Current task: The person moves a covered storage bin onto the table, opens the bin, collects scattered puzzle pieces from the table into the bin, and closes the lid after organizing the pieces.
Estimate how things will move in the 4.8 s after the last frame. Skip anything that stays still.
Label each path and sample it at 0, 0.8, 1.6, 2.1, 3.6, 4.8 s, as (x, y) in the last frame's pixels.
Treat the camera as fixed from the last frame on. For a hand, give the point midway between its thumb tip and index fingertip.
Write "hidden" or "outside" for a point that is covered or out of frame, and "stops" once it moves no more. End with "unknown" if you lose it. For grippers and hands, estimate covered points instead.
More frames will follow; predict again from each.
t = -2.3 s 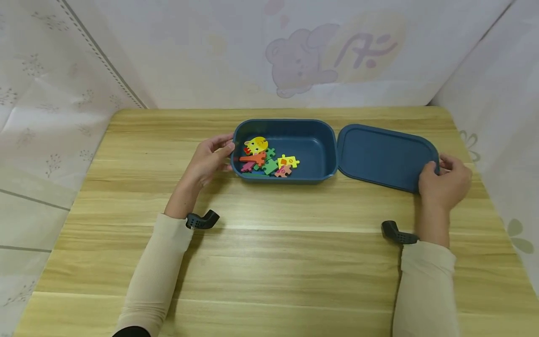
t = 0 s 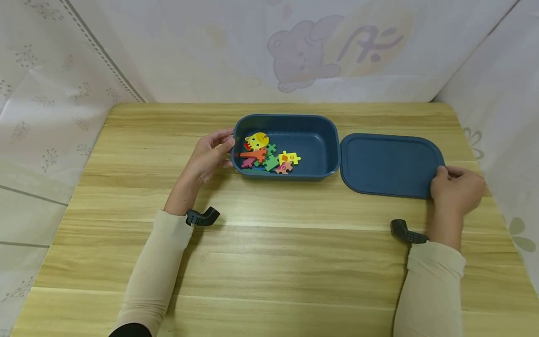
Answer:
dark blue bin lid: (392, 166) (391, 168) (385, 170) (388, 177) (390, 172) hidden
right hand: (459, 166) (459, 165) (452, 164) (453, 165) (448, 158) unknown

